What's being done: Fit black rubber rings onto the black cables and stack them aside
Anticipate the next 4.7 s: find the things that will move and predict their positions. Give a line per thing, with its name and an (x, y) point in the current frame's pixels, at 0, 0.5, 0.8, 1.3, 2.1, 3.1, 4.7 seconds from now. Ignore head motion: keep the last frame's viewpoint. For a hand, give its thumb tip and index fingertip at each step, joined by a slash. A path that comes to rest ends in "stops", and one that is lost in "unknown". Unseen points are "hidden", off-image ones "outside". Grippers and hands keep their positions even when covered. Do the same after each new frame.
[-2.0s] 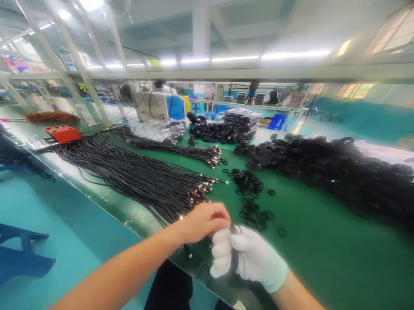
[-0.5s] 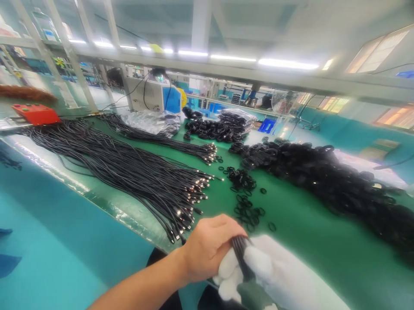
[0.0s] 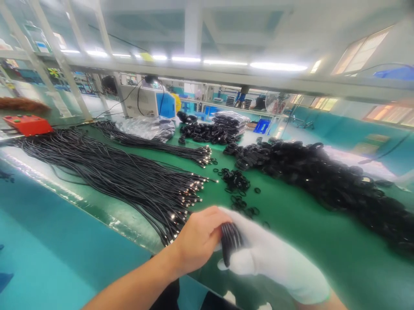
black cable: (230, 239) (233, 228) (231, 226) (228, 222) (272, 204) (255, 212) (238, 219)
black rubber ring: hidden hidden hidden hidden hidden (235, 212) (237, 230)
left hand: (220, 225)/(236, 231) (225, 215)/(229, 214) (225, 217)/(226, 214) (222, 218)/(222, 219) (223, 212)/(225, 214) (233, 213)/(231, 218) (240, 241)/(241, 217)
right hand: (226, 261)/(213, 225) (232, 233)/(218, 223) (228, 229)/(217, 225) (218, 234)/(216, 232) (268, 194)/(263, 192) (250, 210)/(243, 206) (232, 231)/(234, 199)

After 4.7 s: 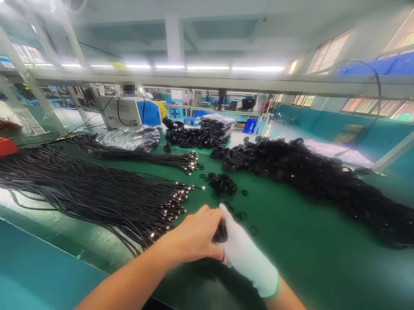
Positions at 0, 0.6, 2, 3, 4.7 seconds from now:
black cable: (221, 231) (224, 225) (220, 218) (234, 216) (321, 212)
black rubber ring: (220, 244) (215, 224) hidden hidden hidden
left hand: (222, 258)/(223, 228) (213, 225)/(217, 234) (220, 225)/(217, 228) (200, 213)/(202, 212) (208, 239)/(214, 243)
right hand: (214, 246)/(218, 207) (219, 238)/(217, 220) (215, 234)/(211, 218) (244, 209)/(232, 206) (239, 299)/(205, 294)

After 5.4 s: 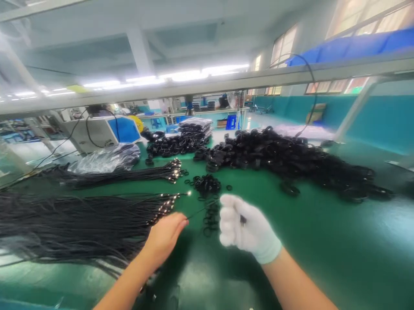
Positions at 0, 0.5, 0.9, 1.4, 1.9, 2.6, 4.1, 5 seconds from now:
black cable: (202, 210) (211, 253) (212, 249) (208, 263) (213, 237) (205, 262) (213, 231) (200, 268)
left hand: (188, 220)/(190, 227) (199, 244)/(197, 248) (200, 218)/(200, 225) (203, 249)/(195, 245) (185, 243)/(187, 251) (189, 233)/(194, 240) (195, 253)/(196, 263) (195, 243)/(195, 240)
right hand: (235, 201)/(223, 202) (210, 223)/(196, 226) (209, 239)/(189, 243) (203, 256)/(184, 259) (207, 224)/(203, 223) (200, 255)/(197, 251) (212, 210)/(203, 204) (197, 258)/(186, 260)

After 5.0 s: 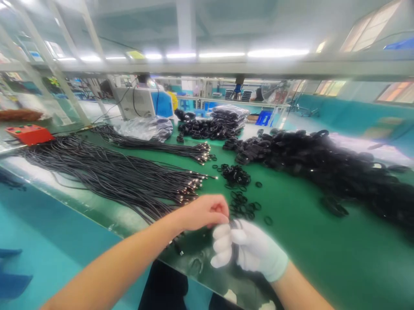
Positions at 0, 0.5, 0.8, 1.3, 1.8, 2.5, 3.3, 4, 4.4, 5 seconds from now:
black cable: (234, 244) (230, 232) (235, 244) (239, 248) (236, 239) (235, 227) (230, 233) (272, 206) (254, 207) (246, 227)
black rubber ring: hidden hidden hidden hidden hidden hidden hidden (232, 206) (238, 207) (230, 236)
left hand: (229, 221)/(228, 218) (225, 232)/(225, 226) (224, 238)/(231, 236) (236, 244)/(249, 243) (224, 229)/(241, 232) (226, 220)/(233, 209) (217, 222)/(227, 223) (227, 206)/(230, 207) (234, 210)/(233, 214) (223, 239)/(220, 238)
right hand: (237, 234)/(221, 232) (231, 245)/(220, 257) (238, 268)/(228, 285) (233, 265)/(218, 290) (232, 267)/(224, 218) (229, 229)/(218, 224) (223, 241)/(213, 233) (267, 199)/(259, 195) (241, 205)/(243, 198) (242, 256)/(233, 235)

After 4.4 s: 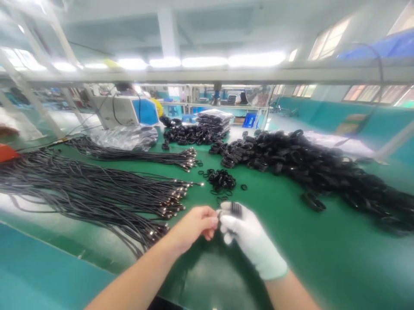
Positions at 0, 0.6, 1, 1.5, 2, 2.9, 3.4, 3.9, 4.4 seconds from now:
black cable: (235, 214) (220, 242) (225, 223) (208, 237) (221, 244) (216, 235) (208, 227) (210, 234) (217, 234)
black rubber ring: (219, 216) (210, 251) (208, 244) (213, 249) (215, 253) hidden hidden hidden hidden
left hand: (216, 221)/(215, 224) (202, 255)/(200, 254) (206, 252)/(210, 243) (216, 263)/(219, 235) (204, 244)/(209, 255) (212, 221)/(223, 209) (204, 221)/(218, 215) (208, 215)/(220, 212) (211, 226)/(226, 209)
right hand: (221, 215)/(225, 206) (220, 274)/(212, 251) (219, 239)/(217, 221) (206, 254)/(210, 211) (217, 267)/(213, 233) (226, 207)/(207, 227) (209, 242)/(202, 220) (218, 234)/(205, 230) (227, 216)/(207, 229)

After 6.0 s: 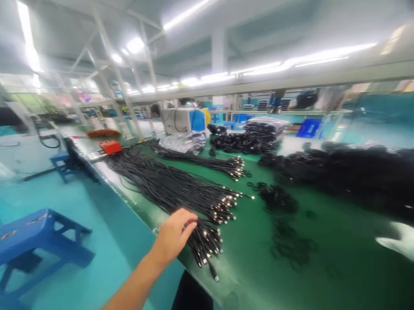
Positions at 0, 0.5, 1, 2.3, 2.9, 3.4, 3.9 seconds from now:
black cable: hidden (189, 191) (272, 231) (314, 293) (304, 282) (300, 294) (302, 272)
left hand: (194, 222)/(198, 221) (192, 193)/(190, 192) (246, 204)/(242, 195) unknown

